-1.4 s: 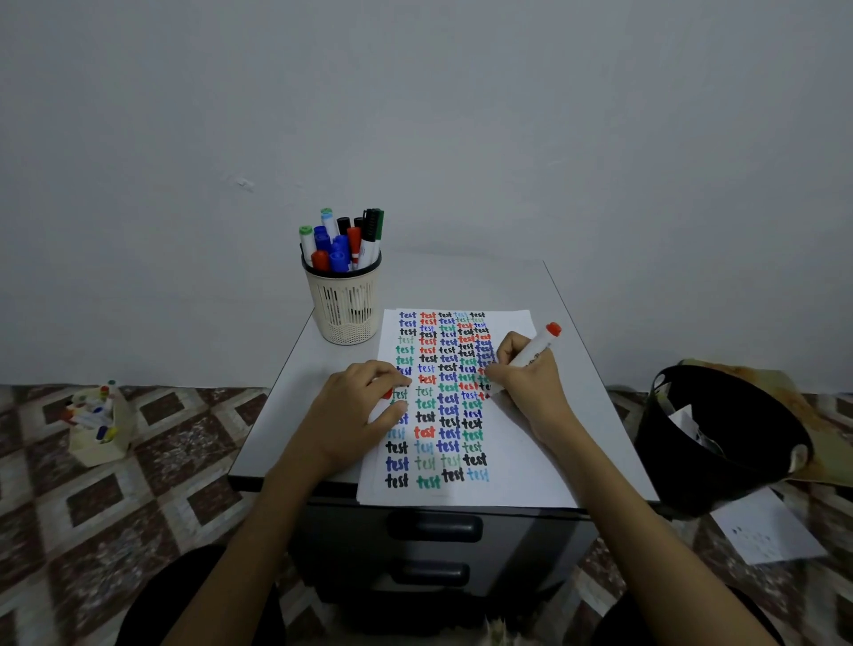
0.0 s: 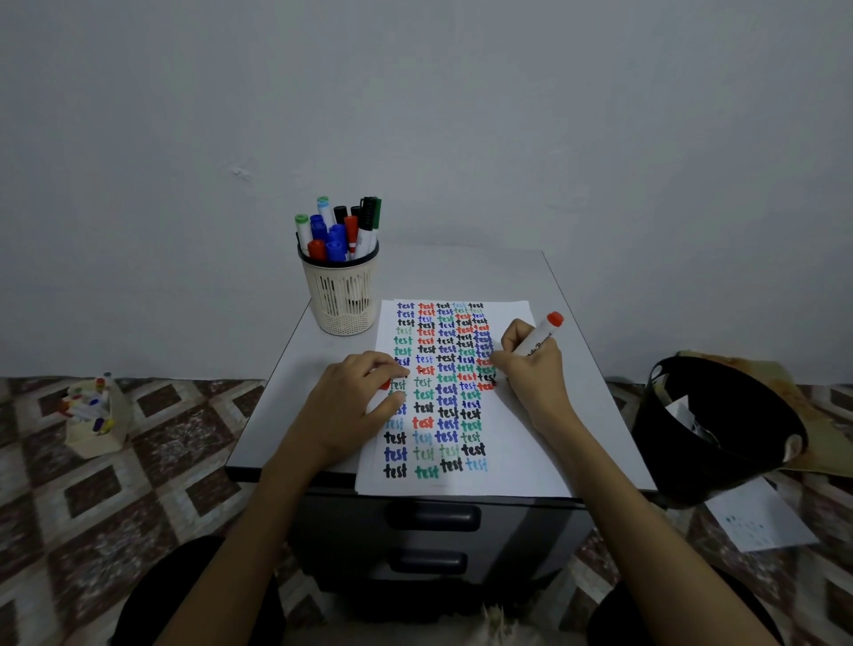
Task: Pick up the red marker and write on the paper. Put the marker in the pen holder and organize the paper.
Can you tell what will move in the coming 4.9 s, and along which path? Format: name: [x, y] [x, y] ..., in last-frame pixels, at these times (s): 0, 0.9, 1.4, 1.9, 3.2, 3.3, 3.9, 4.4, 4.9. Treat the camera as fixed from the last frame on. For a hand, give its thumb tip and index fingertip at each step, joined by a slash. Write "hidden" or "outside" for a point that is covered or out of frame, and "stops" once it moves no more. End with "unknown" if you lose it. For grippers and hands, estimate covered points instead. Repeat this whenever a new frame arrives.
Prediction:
white marker with red end: [530, 341] [472, 354] [448, 367] [420, 370] [356, 192] [355, 192] [347, 244] [342, 254] [346, 246]
red marker cap: [386, 382] [392, 374] [386, 370] [374, 366] [370, 144] [368, 142] [348, 222] [336, 226] [340, 220]
left hand: [401, 389]/[403, 372] [395, 377]/[401, 362] [390, 370]/[398, 363] [372, 361]/[382, 361] [368, 361]/[338, 330] [368, 362]/[338, 331] [367, 359]/[338, 328] [359, 334]/[293, 283] [378, 294]/[317, 252]
right hand: [493, 357]/[509, 357] [469, 356]/[469, 349] [442, 375]/[442, 362] [412, 365]/[408, 366] [350, 179]/[380, 115] [345, 178]/[371, 114] [341, 237]/[348, 198] [343, 285]/[387, 249] [406, 234]/[428, 217]

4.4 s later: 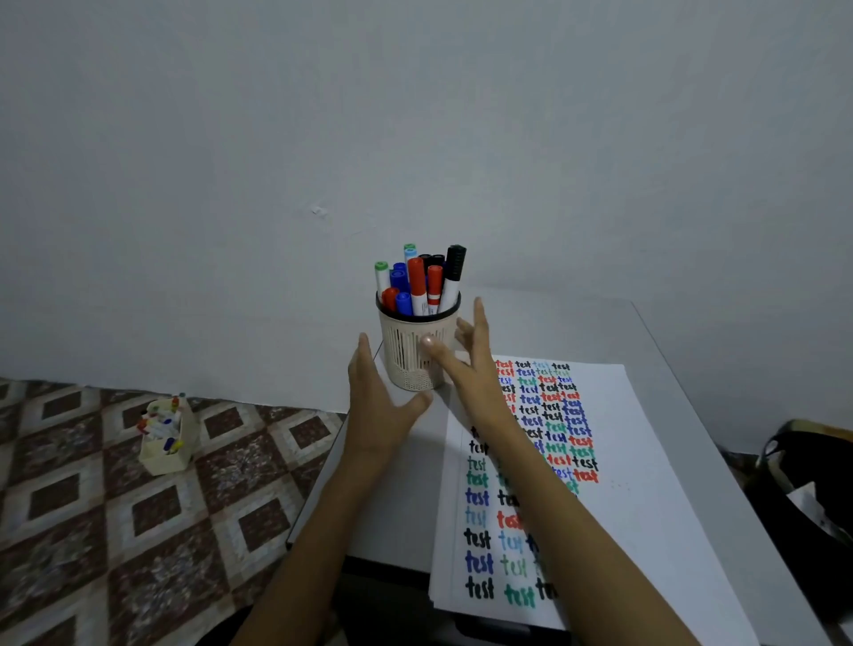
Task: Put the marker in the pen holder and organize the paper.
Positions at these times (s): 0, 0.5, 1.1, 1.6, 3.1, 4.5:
white marker with red end: [420, 305] [425, 296] [441, 265] stops
red marker cap: [416, 276] [421, 269] [439, 240] stops
white slotted pen holder with markers: [418, 344] [424, 330] [441, 299] stops
white paper with colorful writing: [564, 469] [564, 469] [564, 469] [551, 465] [556, 435] [550, 412]
left hand: [432, 392]/[367, 332] [455, 348]/[392, 299] [466, 314]/[412, 274] [490, 399]/[447, 369] [475, 529]/[480, 510] [468, 485]/[466, 466]
right hand: [421, 341]/[467, 300] [494, 288]/[514, 267] [606, 384]/[620, 355] [607, 404]/[631, 372] [633, 558]/[633, 547] [617, 513]/[610, 496]

